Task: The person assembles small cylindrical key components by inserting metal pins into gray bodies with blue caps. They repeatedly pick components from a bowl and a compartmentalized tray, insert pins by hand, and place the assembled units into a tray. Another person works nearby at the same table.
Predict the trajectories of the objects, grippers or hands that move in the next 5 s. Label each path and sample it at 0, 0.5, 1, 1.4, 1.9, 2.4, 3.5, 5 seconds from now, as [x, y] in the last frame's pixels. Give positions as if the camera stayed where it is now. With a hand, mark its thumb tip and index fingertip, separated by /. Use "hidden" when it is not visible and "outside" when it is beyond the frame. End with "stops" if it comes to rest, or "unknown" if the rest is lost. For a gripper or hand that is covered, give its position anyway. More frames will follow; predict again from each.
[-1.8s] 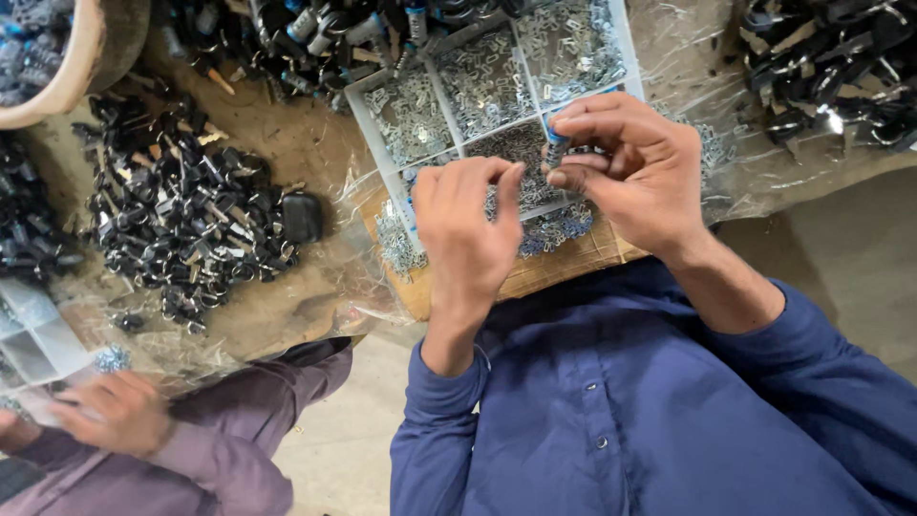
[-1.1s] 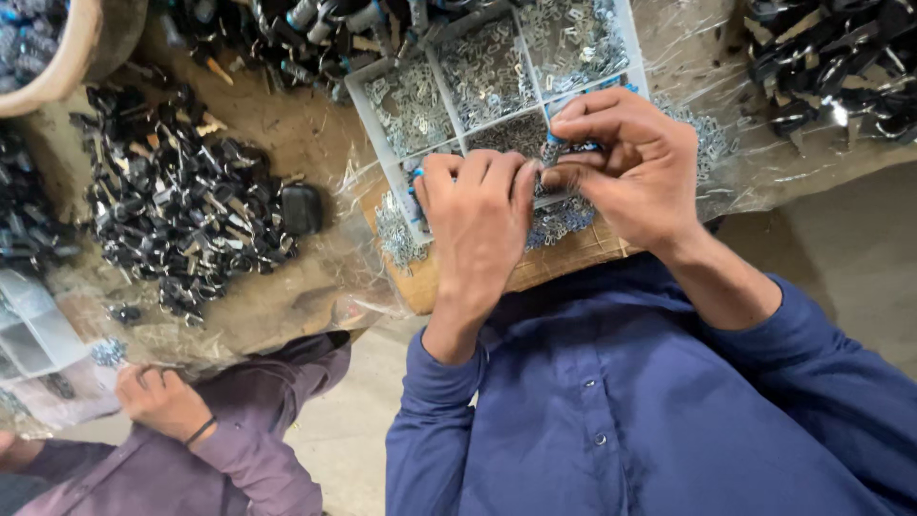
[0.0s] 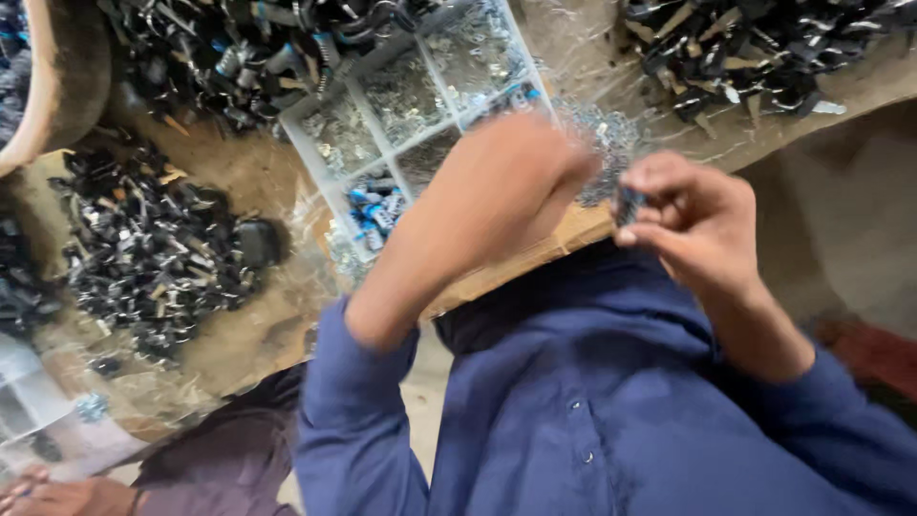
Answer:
gray lock cylinder with blue cap: [628, 205] [635, 248] [616, 248] [708, 230] [611, 174] [644, 167] [589, 304] [536, 335]
black-headed keys on a ring: hidden outside [598, 171] [599, 311] [601, 232] [606, 220] stops
left hand: [551, 161]/[554, 148] outside unknown
right hand: [619, 232]/[631, 188] [636, 270]/[642, 235] [616, 268]/[621, 233] [697, 246]/[717, 217] [595, 193]/[621, 164] [624, 188]/[655, 144] [592, 323]/[591, 287] [547, 350]/[532, 327]

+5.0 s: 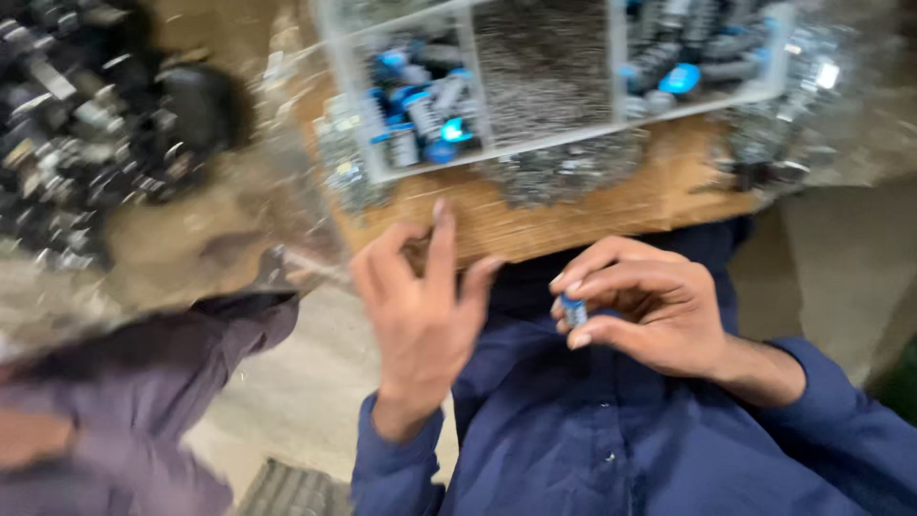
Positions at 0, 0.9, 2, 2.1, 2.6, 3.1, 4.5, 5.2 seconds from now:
gray lock cylinder with blue cap: [575, 310] [587, 319] [610, 284] [611, 279] [611, 332] [703, 290] [605, 312] [577, 320]
left hand: [486, 265]/[453, 224] [566, 319]/[575, 307] [487, 260]/[477, 253] [500, 280]/[503, 272] [611, 326]/[614, 308] [624, 228]/[634, 192] [447, 262]/[423, 233] [457, 247]/[392, 209]
right hand: [582, 331]/[574, 299] [594, 324]/[587, 293] [611, 306]/[613, 262] [611, 305]/[614, 259] [621, 338]/[619, 302] [696, 309]/[711, 266] [605, 336]/[598, 292] [580, 339]/[577, 306]

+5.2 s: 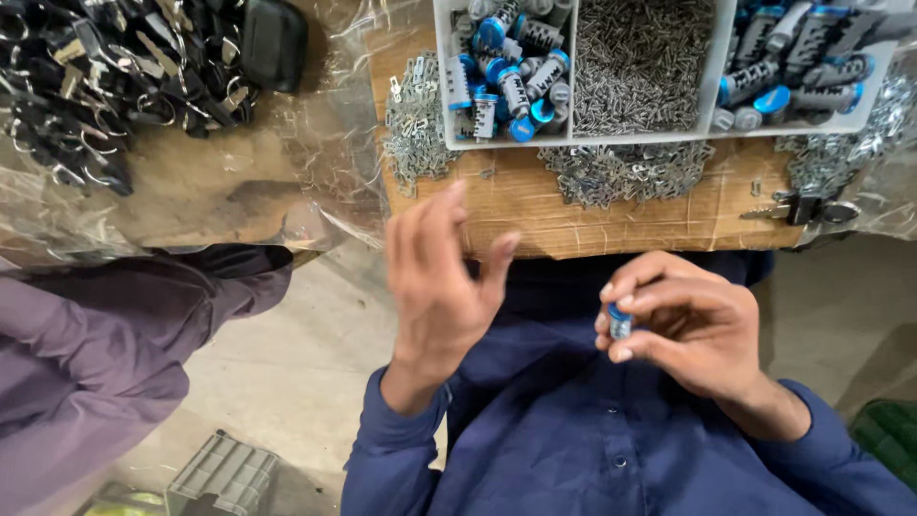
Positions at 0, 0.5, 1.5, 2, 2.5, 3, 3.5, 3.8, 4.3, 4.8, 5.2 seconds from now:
gray lock cylinder with blue cap: [619, 321] [621, 300] [683, 308] [676, 297] [654, 342] outside [658, 347] hidden hidden hidden hidden
black-headed keys on a ring: [810, 209] [810, 209] [810, 209] [810, 209] [810, 209] [854, 233] [612, 363] hidden hidden hidden hidden
gray lock cylinder with blue cap: hidden hidden hidden hidden hidden hidden hidden hidden [816, 56] [706, 68] [689, 92]
left hand: [520, 229]/[462, 179] [503, 252]/[508, 248] [613, 251]/[617, 213] [600, 264]/[612, 253] [644, 338]/[685, 312] [811, 230]/[811, 208] [662, 378]/[664, 366] [509, 213]/[514, 197] [662, 102]/[645, 79] [675, 92]/[678, 72] [666, 97]/[640, 85]
right hand: [618, 342]/[623, 307] [621, 319]/[627, 282] [677, 327]/[687, 282] [670, 321]/[680, 275] [665, 362]/[661, 310] outside [665, 347]/[637, 306] [857, 110]/outside [846, 72]/[877, 21] [713, 101]/[735, 41] [680, 122]/[721, 64]

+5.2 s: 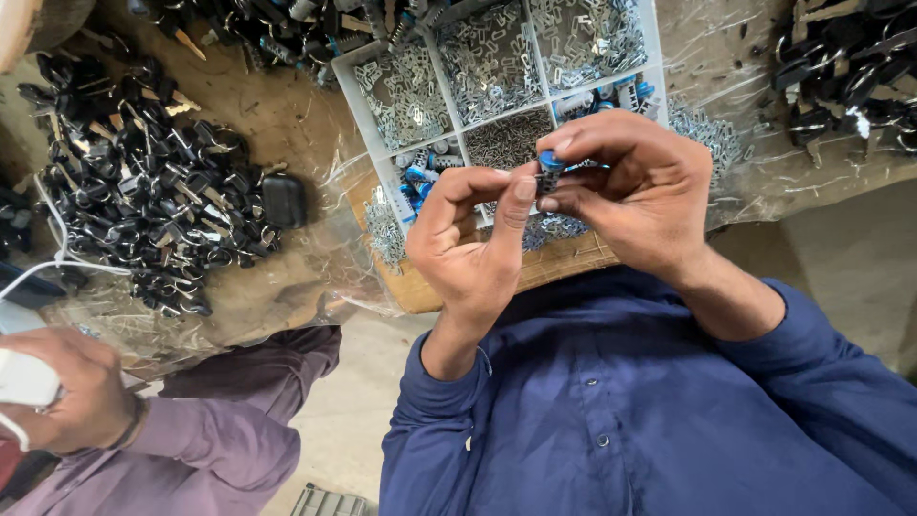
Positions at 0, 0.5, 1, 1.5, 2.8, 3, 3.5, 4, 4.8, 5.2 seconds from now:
gray lock cylinder with blue cap: [549, 171] [539, 174] [542, 172] [542, 174] [542, 174] [560, 148] [554, 157] [548, 164] [539, 179] [560, 152]
left hand: [526, 184]/[509, 178] [515, 184]/[480, 182] [518, 185]/[487, 191] [520, 191]/[482, 190] [514, 182]/[488, 184] [519, 166]/[507, 160] [537, 177]/[530, 164] [530, 178]/[522, 166] [539, 195]/[521, 188] [525, 162]/[519, 155]
right hand: [553, 188]/[560, 152] [542, 191]/[550, 158] [546, 188]/[555, 157] [546, 189]/[554, 164] [549, 185]/[557, 151] [560, 170]/[573, 132] [556, 173]/[565, 144] [555, 177]/[561, 146] [549, 193]/[551, 168] [566, 169]/[572, 129]

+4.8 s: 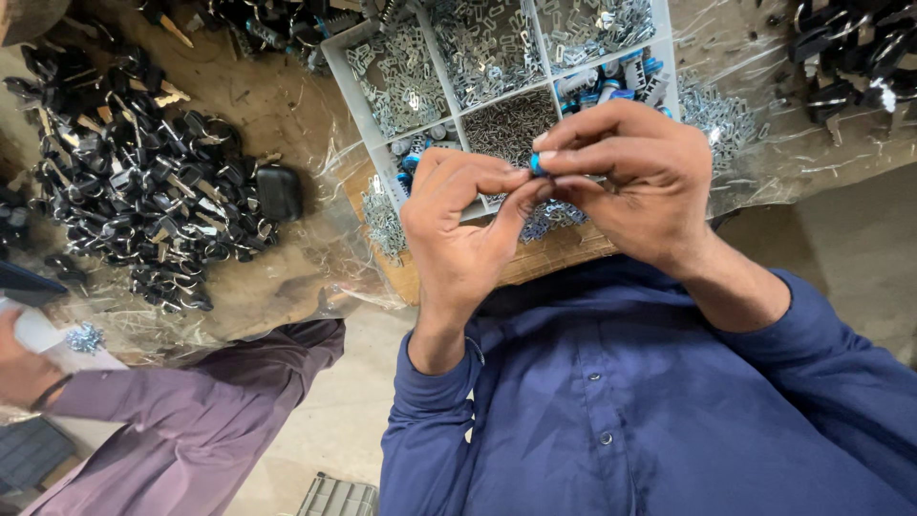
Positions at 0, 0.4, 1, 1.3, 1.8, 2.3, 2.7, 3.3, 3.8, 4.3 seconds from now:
gray lock cylinder with blue cap: [540, 166] [561, 137] [552, 153] [559, 136] [557, 142] [556, 147] [566, 124] [564, 137] [565, 141] [559, 144]
left hand: [539, 183]/[521, 175] [525, 148]/[518, 141] [536, 176]/[529, 155] [521, 146]/[513, 136] [537, 162]/[525, 149] [533, 165]/[516, 147] [520, 149]/[513, 142] [543, 153]/[538, 139] [537, 154]/[525, 139] [542, 150]/[535, 142]
right hand: [550, 180]/[552, 154] [568, 155]/[573, 112] [561, 162]/[561, 138] [566, 151]/[570, 118] [561, 155]/[570, 122] [564, 168]/[565, 127] [574, 150]/[577, 111] [562, 155]/[578, 125] stops

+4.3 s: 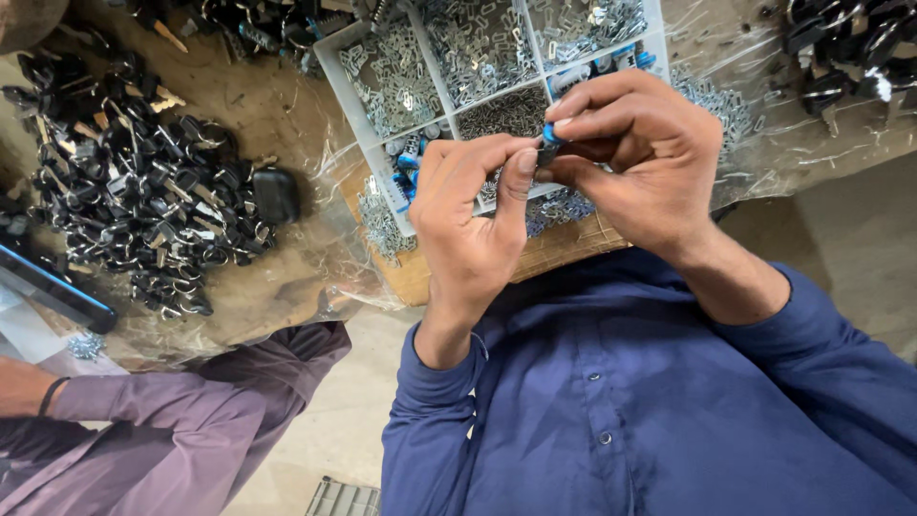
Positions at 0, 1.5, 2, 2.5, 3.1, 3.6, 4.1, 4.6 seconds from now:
gray lock cylinder with blue cap: [549, 145] [546, 143] [563, 125] [556, 136] [560, 120] stops
left hand: [531, 152]/[524, 143] [533, 167]/[522, 153] [540, 145]/[532, 133] [540, 152]/[535, 141] [534, 141]/[523, 128] [537, 145]/[531, 134] [534, 149]/[522, 136] [532, 147]/[516, 126]
right hand: [552, 154]/[568, 131] [557, 162]/[560, 133] [572, 148]/[576, 102] [563, 151]/[564, 125] [565, 144]/[570, 108] stops

